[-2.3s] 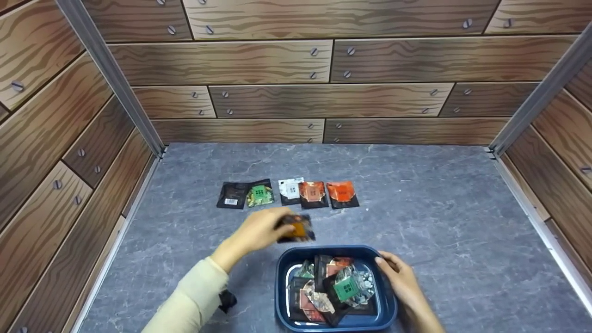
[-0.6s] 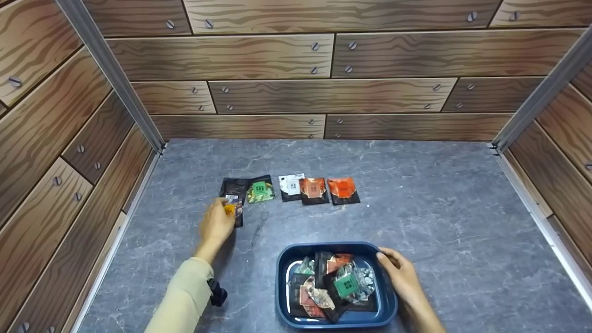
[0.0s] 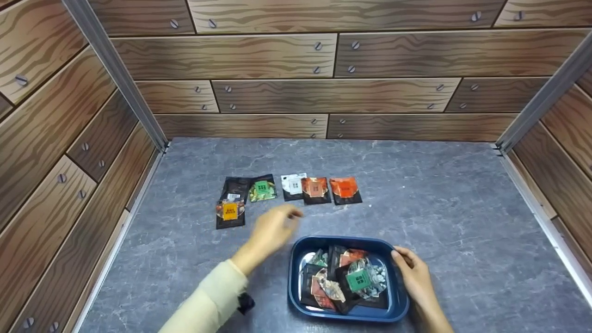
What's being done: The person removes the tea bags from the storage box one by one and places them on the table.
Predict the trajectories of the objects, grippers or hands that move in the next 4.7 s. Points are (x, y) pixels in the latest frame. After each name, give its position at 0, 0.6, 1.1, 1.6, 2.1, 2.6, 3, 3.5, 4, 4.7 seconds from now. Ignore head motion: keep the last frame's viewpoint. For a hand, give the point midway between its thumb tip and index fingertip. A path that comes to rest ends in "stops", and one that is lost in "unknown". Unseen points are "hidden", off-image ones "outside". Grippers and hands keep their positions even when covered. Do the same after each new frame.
green-label tea bag: (362, 280) (362, 280) (362, 287) (365, 286) (374, 275) (360, 230) (332, 205) (287, 203) (268, 211) (267, 210)
left hand: (310, 220) (374, 252) (380, 278) (377, 275) (378, 269) (366, 226) (339, 204) (297, 199) (277, 203) (272, 202)

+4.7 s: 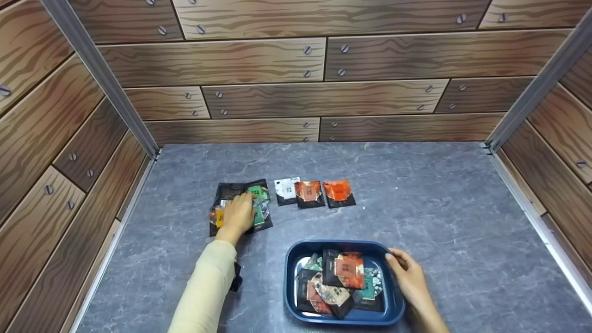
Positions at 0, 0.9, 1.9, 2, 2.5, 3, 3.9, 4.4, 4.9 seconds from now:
orange-red tea bag: (344, 269) (344, 269) (344, 269) (344, 269) (351, 279) (357, 278) (356, 249) (326, 211) (295, 202)
left hand: (266, 207) (293, 194) (371, 239) (373, 250) (367, 270) (359, 281) (357, 252) (335, 211) (305, 204)

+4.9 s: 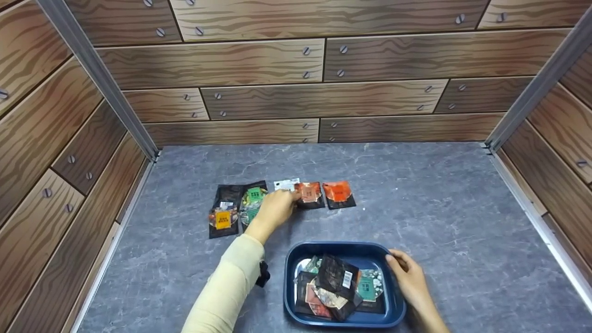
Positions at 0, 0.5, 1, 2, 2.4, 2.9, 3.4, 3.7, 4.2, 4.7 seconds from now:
black tea bag with barcode: (337, 277) (337, 277) (337, 277) (337, 277) (337, 277) (344, 278) (351, 280) (356, 281) (360, 252) (338, 216)
left hand: (305, 206) (304, 220) (306, 209) (365, 235) (376, 271) (364, 277) unknown

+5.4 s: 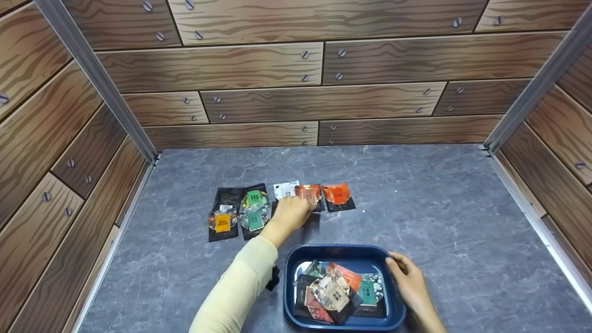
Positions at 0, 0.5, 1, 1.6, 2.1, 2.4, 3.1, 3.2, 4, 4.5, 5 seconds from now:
beige-label tea bag: (333, 294) (333, 294) (333, 294) (333, 294) (333, 294) (333, 294) (336, 300) (335, 300) (342, 300) (351, 285) (355, 239)
left hand: (319, 215) (323, 220) (326, 217) (331, 213) (359, 241) (366, 263) (350, 290) (349, 290) (350, 294) (359, 278) (360, 239)

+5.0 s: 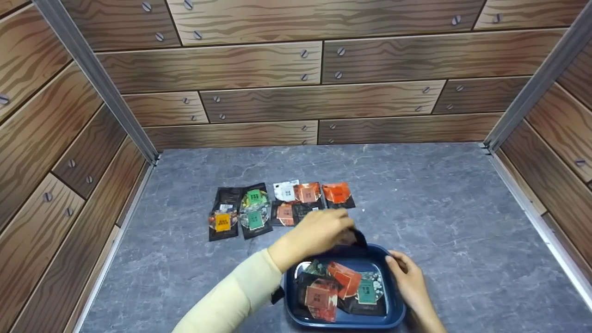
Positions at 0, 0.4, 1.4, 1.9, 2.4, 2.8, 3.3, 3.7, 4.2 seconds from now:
beige-label tea bag: (354, 237) (352, 211) (343, 216) (343, 221) (337, 218) stops
dark red tea bag: (319, 299) (319, 299) (319, 299) (319, 299) (319, 299) (319, 299) (319, 306) stops
left hand: (359, 238) (356, 212) (345, 218) (358, 218) (359, 247) (344, 283) (331, 289) (335, 297) (345, 287)

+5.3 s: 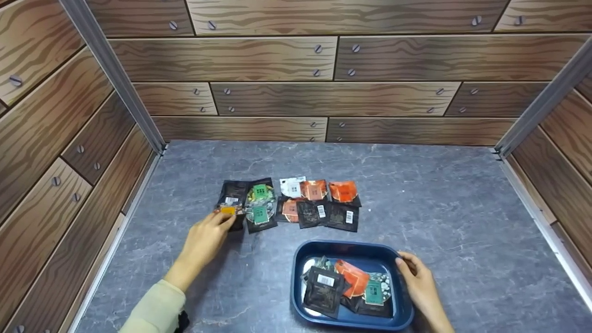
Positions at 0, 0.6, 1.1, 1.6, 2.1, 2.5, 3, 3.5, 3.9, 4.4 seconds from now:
dark red tea bag: (233, 224) (229, 238) (227, 238) stops
black tea bag with barcode: (324, 291) (324, 291) (324, 291) (324, 291) (324, 291) (324, 291) (325, 309) (316, 273) (316, 271) (338, 293)
left hand: (244, 224) (243, 242) (255, 239) (302, 247) (337, 266) (352, 281) (351, 294) (342, 299) (341, 296) (336, 292)

